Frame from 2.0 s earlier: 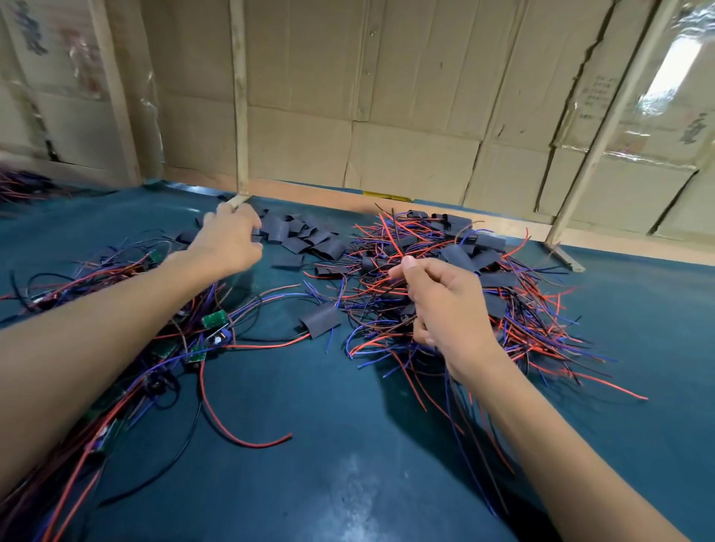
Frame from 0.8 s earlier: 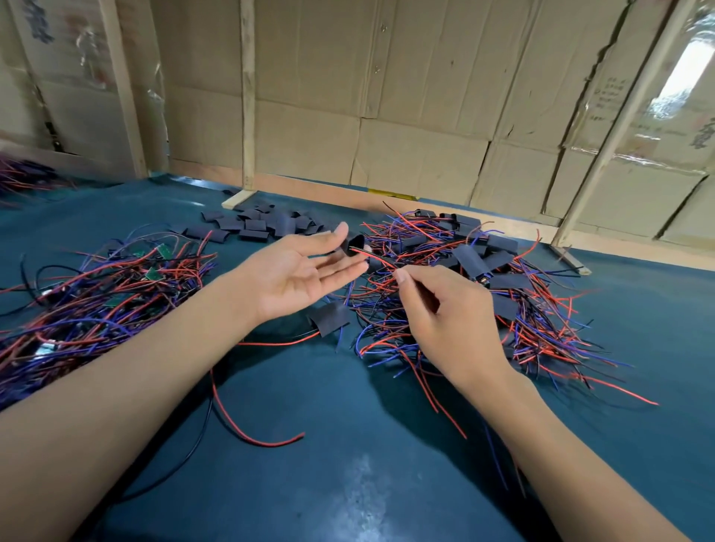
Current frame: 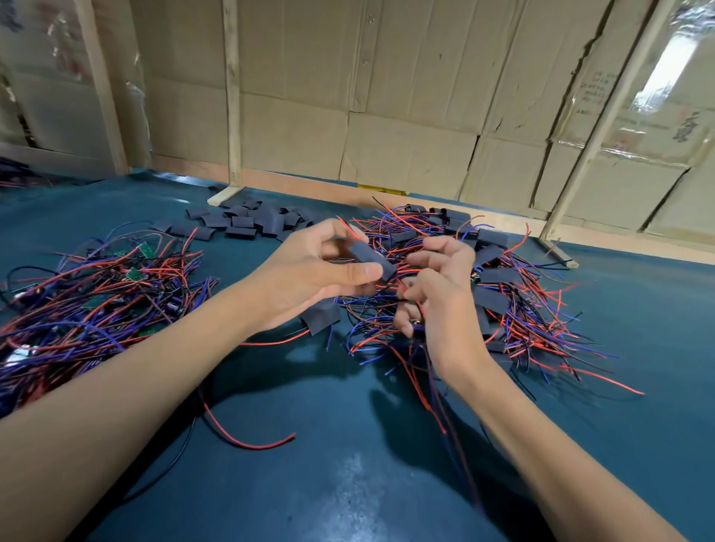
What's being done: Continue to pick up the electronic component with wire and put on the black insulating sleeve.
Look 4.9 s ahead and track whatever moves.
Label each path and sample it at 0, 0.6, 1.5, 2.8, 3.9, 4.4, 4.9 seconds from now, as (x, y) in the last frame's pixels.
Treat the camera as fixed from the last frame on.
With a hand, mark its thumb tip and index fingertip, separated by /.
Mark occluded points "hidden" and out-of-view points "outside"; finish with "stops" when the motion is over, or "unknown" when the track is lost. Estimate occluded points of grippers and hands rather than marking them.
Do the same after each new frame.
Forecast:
green circuit board with wires: (416, 321) (400, 340) (388, 283) hidden hidden hidden hidden
black insulating sleeve: (372, 260) (368, 274) (362, 270) (466, 237) hidden hidden hidden
wired component in a black sleeve: (321, 316) (321, 316) (321, 316) (356, 230) hidden hidden hidden
left hand: (377, 278)/(368, 249) (374, 290)/(376, 276) (367, 282)/(376, 273) (372, 230)/(369, 230) (199, 266)/(182, 254) (167, 264)/(156, 264) (179, 251)/(162, 255)
right hand: (416, 292)/(421, 249) (376, 333)/(384, 266) (374, 293)/(389, 292) (468, 254)/(468, 233) (474, 260)/(474, 226) (466, 264)/(459, 237) (459, 267)/(452, 240)

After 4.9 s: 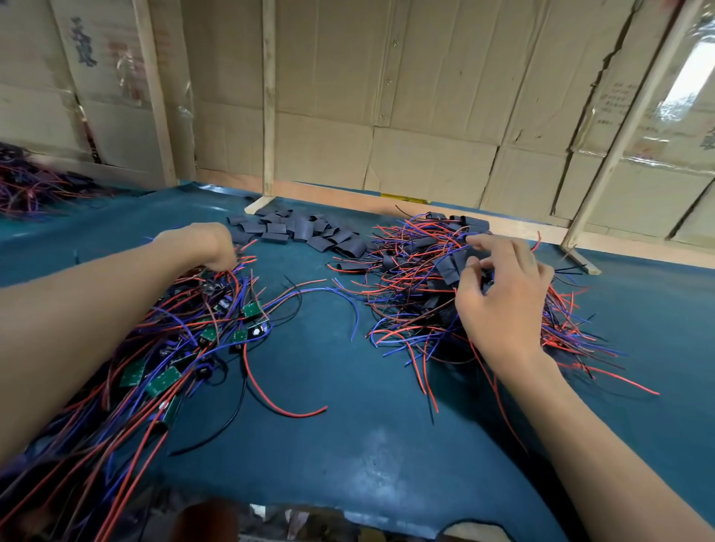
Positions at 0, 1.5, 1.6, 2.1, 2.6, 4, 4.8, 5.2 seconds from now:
heap of black sleeves: (297, 229) (297, 229) (297, 229) (317, 228) (323, 238) (306, 257) stops
green circuit board with wires: hidden (404, 295) (409, 303) (402, 336) (396, 324) (403, 335) (467, 316) (467, 310)
left hand: (226, 252)/(211, 256) (420, 252)/(416, 253) (411, 250)/(408, 258) (322, 222)/(285, 201) (368, 224)/(337, 212) (319, 256)/(322, 238) (406, 258)/(401, 264) (382, 232)/(405, 249)
right hand: (475, 268)/(469, 243) (416, 259)/(389, 272) (400, 286)/(382, 287) (383, 287)/(367, 311) (382, 289)/(372, 321) (380, 299)/(366, 293) (451, 261)/(430, 274) (451, 270)/(431, 277)

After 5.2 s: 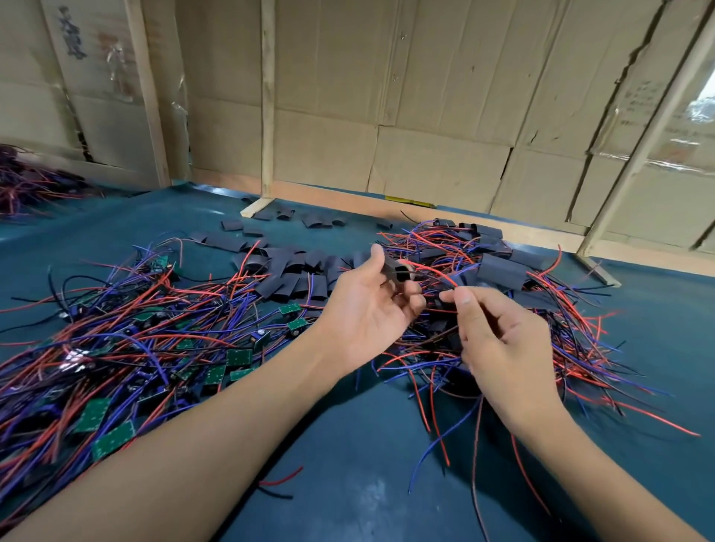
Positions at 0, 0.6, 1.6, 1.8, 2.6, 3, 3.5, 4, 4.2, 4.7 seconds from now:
green circuit board with wires: (483, 341) (477, 343) (478, 316) (476, 316) (462, 297) (458, 290) (458, 288) (447, 295) (440, 288) (544, 201)
black insulating sleeve: (394, 269) (395, 263) (434, 285) (417, 271) (425, 274) (426, 277) (426, 276) (431, 285) (430, 281) (539, 199)
left hand: (385, 246)/(411, 264) (377, 246)/(411, 259) (442, 282)/(423, 264) (427, 267)/(424, 262) (432, 273)/(437, 259) (432, 272)/(431, 258) (435, 269)/(442, 278) (439, 274)/(436, 279) (443, 276)/(447, 276) (356, 295)/(345, 277)
right hand: (464, 293)/(441, 300) (447, 306)/(437, 305) (466, 321)/(501, 282) (458, 300)/(491, 281) (448, 303)/(451, 299) (452, 304)/(450, 278) (464, 299)/(475, 299) (460, 310)/(459, 302) (454, 304)/(455, 293) (545, 218)/(548, 214)

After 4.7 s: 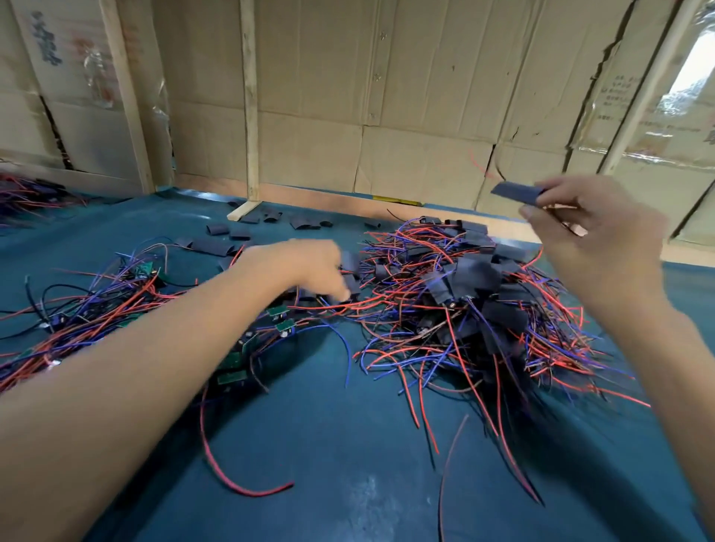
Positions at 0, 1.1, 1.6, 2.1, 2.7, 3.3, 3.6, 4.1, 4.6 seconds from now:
green circuit board with wires: hidden (270, 309) (336, 182) (491, 255) (571, 241) (559, 256) (552, 264) (532, 272) (393, 282)
black insulating sleeve: hidden hidden (224, 178) (350, 290) (387, 325) (401, 348) (401, 353) (402, 344) (368, 288)
right hand: (524, 212)/(527, 207) (269, 307)/(267, 300) (341, 200)/(346, 178) (480, 202)/(457, 231) (596, 187)/(567, 229) (549, 212)/(566, 254) (549, 219)/(559, 259) (539, 225)/(528, 258) (407, 259)/(386, 269)

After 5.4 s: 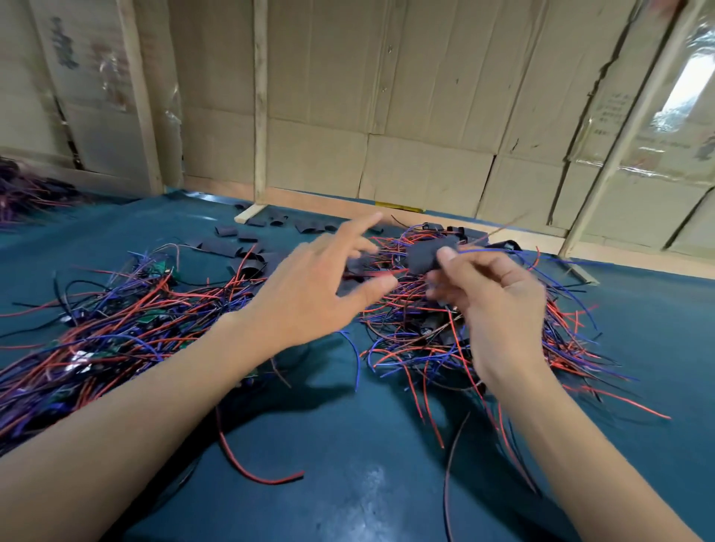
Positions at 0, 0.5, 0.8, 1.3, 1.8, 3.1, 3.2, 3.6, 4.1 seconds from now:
green circuit board with wires: (298, 329) (298, 329) (298, 329) (300, 303) (303, 274) (520, 244) (529, 229) (523, 214) (511, 234)
black insulating sleeve: hidden hidden (286, 236) (270, 221) (240, 196) (371, 299) (371, 299) (373, 291) (381, 300)
left hand: (388, 279)/(377, 215) (278, 280)/(266, 272) (285, 237)/(276, 237) (272, 231)/(272, 218) (249, 190)/(248, 195) (380, 322)/(392, 290) (380, 322)/(391, 290) (383, 318)/(391, 281) (391, 327)/(393, 284)
right hand: (445, 257)/(450, 263) (538, 233)/(553, 296) (395, 279)/(408, 336) (280, 336)/(264, 321) (306, 283)/(305, 273) (508, 247)/(505, 236) (517, 229)/(513, 215) (512, 215)/(504, 199) (502, 234)/(492, 214)

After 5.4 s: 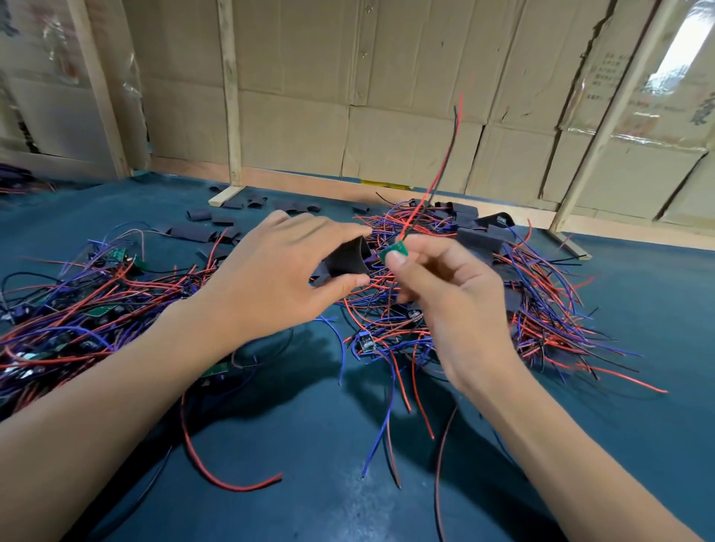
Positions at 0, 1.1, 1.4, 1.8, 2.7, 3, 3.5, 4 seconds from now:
green circuit board with wires: (393, 253) (377, 264) (360, 267) (400, 241) hidden hidden hidden hidden
black insulating sleeve: (347, 258) (358, 263) (354, 267) (397, 241) (474, 245) (474, 245) (474, 245) hidden
green circuit board with wires: (206, 347) (206, 347) (206, 347) (206, 347) (206, 347) (231, 305) (278, 227) (470, 198)
black insulating sleeve: hidden hidden hidden hidden hidden hidden (264, 207) (325, 259)
left hand: (364, 278)/(362, 229) (356, 272)/(364, 225) (355, 272)/(372, 233) (360, 260)/(366, 196) (259, 277)/(256, 251) (253, 276)/(234, 240) (275, 221)/(245, 173) (328, 276)/(337, 210)
right hand: (389, 262)/(401, 249) (379, 271)/(386, 272) (368, 275)/(364, 267) (423, 242)/(421, 245) (271, 327)/(267, 319) (215, 352)/(207, 336) (287, 237)/(282, 223) (474, 205)/(472, 201)

